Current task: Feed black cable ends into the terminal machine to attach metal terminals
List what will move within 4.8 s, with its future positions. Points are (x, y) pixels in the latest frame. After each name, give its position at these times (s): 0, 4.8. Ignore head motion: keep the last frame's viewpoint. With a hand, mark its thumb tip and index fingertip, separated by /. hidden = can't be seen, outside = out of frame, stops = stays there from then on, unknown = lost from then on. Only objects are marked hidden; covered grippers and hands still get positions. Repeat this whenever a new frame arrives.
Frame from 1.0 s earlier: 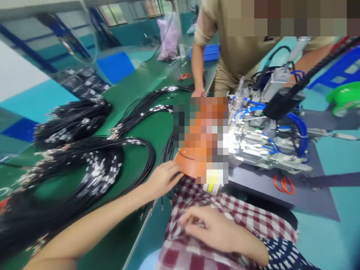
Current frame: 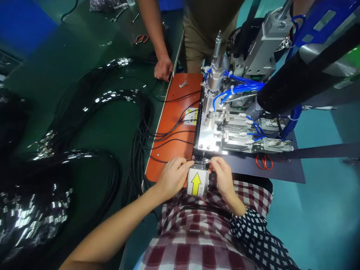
right hand: (212, 159)/(210, 165) (217, 166)/(218, 171)

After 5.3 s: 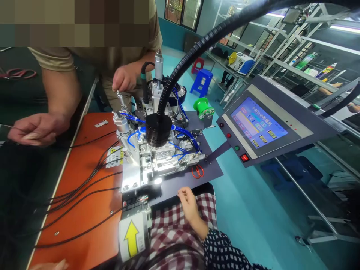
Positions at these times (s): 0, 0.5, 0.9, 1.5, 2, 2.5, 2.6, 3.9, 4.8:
right hand: (180, 192)/(178, 195) (178, 193)/(176, 195) (176, 191)/(175, 190) stops

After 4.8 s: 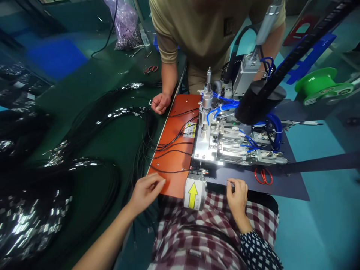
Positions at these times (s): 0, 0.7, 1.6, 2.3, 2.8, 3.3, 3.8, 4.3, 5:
black cable: hidden hidden hidden hidden (144, 198) (154, 185) (158, 188) stops
right hand: (230, 182)/(229, 181) (230, 183)/(229, 181) (230, 183)/(229, 181) (229, 183)/(229, 181) (224, 202)/(223, 201) (214, 202)/(207, 198) (214, 194)/(209, 194) (205, 192)/(205, 197) (211, 191)/(209, 192)

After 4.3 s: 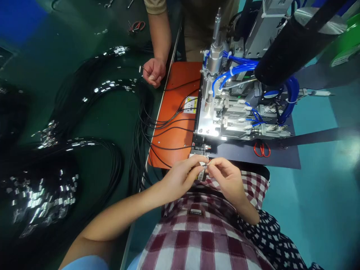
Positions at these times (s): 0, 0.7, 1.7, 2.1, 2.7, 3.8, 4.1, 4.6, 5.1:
left hand: (203, 168)/(210, 164) (206, 170)/(203, 171) (206, 163)/(202, 164) (205, 163)/(202, 164) (204, 166)/(204, 166) (204, 166)/(198, 167) (201, 164)/(196, 167) stops
right hand: (210, 165)/(209, 169) (215, 164)/(213, 165) (204, 166)/(204, 169) (208, 162)/(207, 164) (208, 167)/(208, 171) (204, 167)/(205, 168) (201, 169)/(201, 169) (202, 165)/(203, 167) (201, 164)/(202, 168)

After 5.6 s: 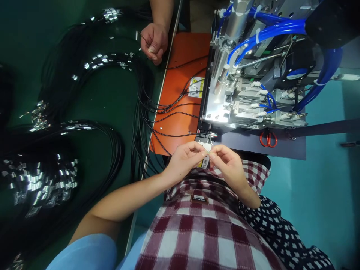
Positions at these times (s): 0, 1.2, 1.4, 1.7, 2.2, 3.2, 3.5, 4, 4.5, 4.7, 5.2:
right hand: (209, 154)/(211, 156) (209, 154)/(209, 156) (208, 157)/(208, 158) (208, 155)/(209, 158) (209, 155)/(209, 154) (212, 154)/(213, 160) (212, 153)/(213, 160) (210, 154)/(211, 161) (211, 153)/(211, 159) (212, 154)/(211, 159) (206, 157)/(206, 163)

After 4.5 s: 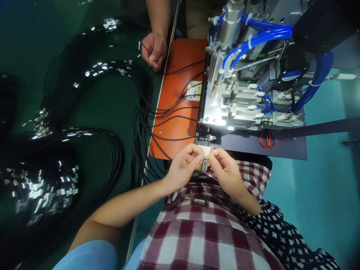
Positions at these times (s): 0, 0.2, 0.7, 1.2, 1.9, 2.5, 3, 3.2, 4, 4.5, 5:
left hand: (206, 155)/(201, 159) (205, 156)/(201, 160) (206, 156)/(204, 157) (210, 160)/(208, 160) (209, 158)/(203, 157) (208, 159)/(204, 159) (207, 159)/(203, 159) (209, 159)/(206, 157) (209, 157)/(204, 164) (208, 158)/(204, 161) (206, 162)/(206, 158)

